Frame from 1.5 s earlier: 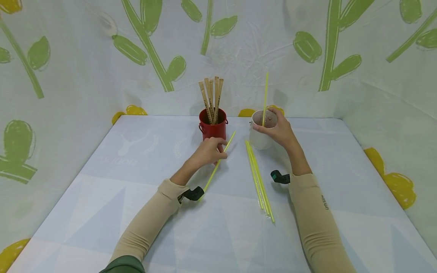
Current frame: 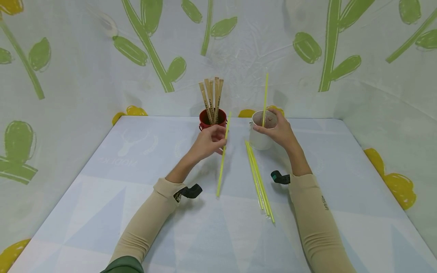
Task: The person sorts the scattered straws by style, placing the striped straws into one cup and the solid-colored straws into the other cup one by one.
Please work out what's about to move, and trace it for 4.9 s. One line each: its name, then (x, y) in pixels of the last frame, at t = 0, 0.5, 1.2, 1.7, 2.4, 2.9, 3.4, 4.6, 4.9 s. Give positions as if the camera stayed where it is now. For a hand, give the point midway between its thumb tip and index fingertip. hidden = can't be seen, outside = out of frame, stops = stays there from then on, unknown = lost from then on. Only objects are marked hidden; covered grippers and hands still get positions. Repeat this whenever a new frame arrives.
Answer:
yellow-green straw: (225, 153) (219, 145) (220, 137) (220, 134) (230, 130) (241, 128) (245, 119) (261, 75) (261, 79)
left hand: (226, 138) (220, 129) (218, 123) (220, 121) (230, 119) (242, 115) (245, 106) (260, 66) (261, 70)

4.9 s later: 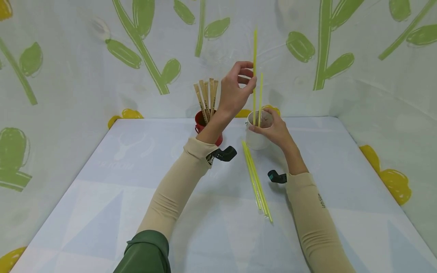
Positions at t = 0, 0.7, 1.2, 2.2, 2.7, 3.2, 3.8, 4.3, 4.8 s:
yellow-green straw: (255, 79) (259, 94) (260, 100) (257, 105) stops
left hand: (254, 71) (258, 84) (260, 94) (255, 101) (253, 102) (250, 114) (246, 129) (245, 140) (248, 149)

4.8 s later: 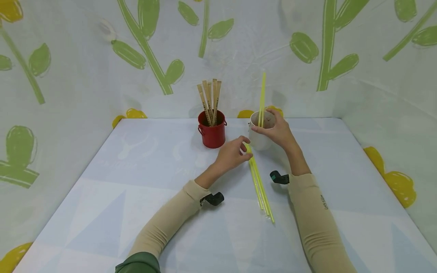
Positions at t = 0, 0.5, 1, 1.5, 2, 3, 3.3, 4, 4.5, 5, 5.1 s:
yellow-green straw: (255, 177) (255, 177) (255, 177) (255, 177) (255, 177) (248, 176) (245, 176) (237, 174) (233, 174) stops
left hand: (250, 149) (254, 159) (255, 160) (255, 161) (254, 161) (251, 162) (248, 162) (241, 162) (236, 165) stops

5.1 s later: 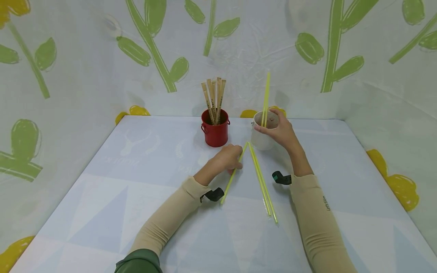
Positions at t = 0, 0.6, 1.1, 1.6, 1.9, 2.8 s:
yellow-green straw: (234, 172) (230, 168) (229, 157) (230, 148) (230, 144) (238, 124)
left hand: (240, 163) (239, 159) (235, 150) (234, 140) (234, 135) (238, 115)

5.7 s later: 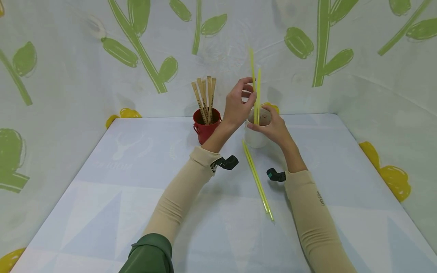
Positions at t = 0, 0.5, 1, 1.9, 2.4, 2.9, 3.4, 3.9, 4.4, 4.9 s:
yellow-green straw: (254, 93) (255, 100) (255, 101) (251, 103) stops
left hand: (254, 84) (255, 94) (253, 96) (247, 101) (246, 113) (241, 127) (240, 131) (242, 139) (248, 150) (253, 157)

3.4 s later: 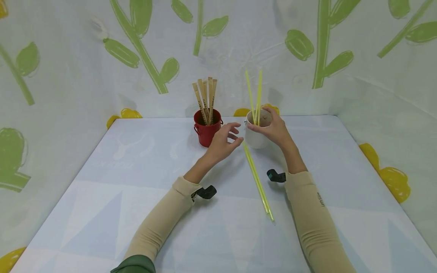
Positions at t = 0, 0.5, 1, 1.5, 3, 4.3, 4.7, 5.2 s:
yellow-green straw: (255, 178) (255, 178) (255, 178) (255, 178) (244, 179) (234, 178) (225, 177) (223, 176)
left hand: (241, 132) (242, 140) (248, 151) (253, 158) (243, 160) (233, 163) (230, 162) (230, 161)

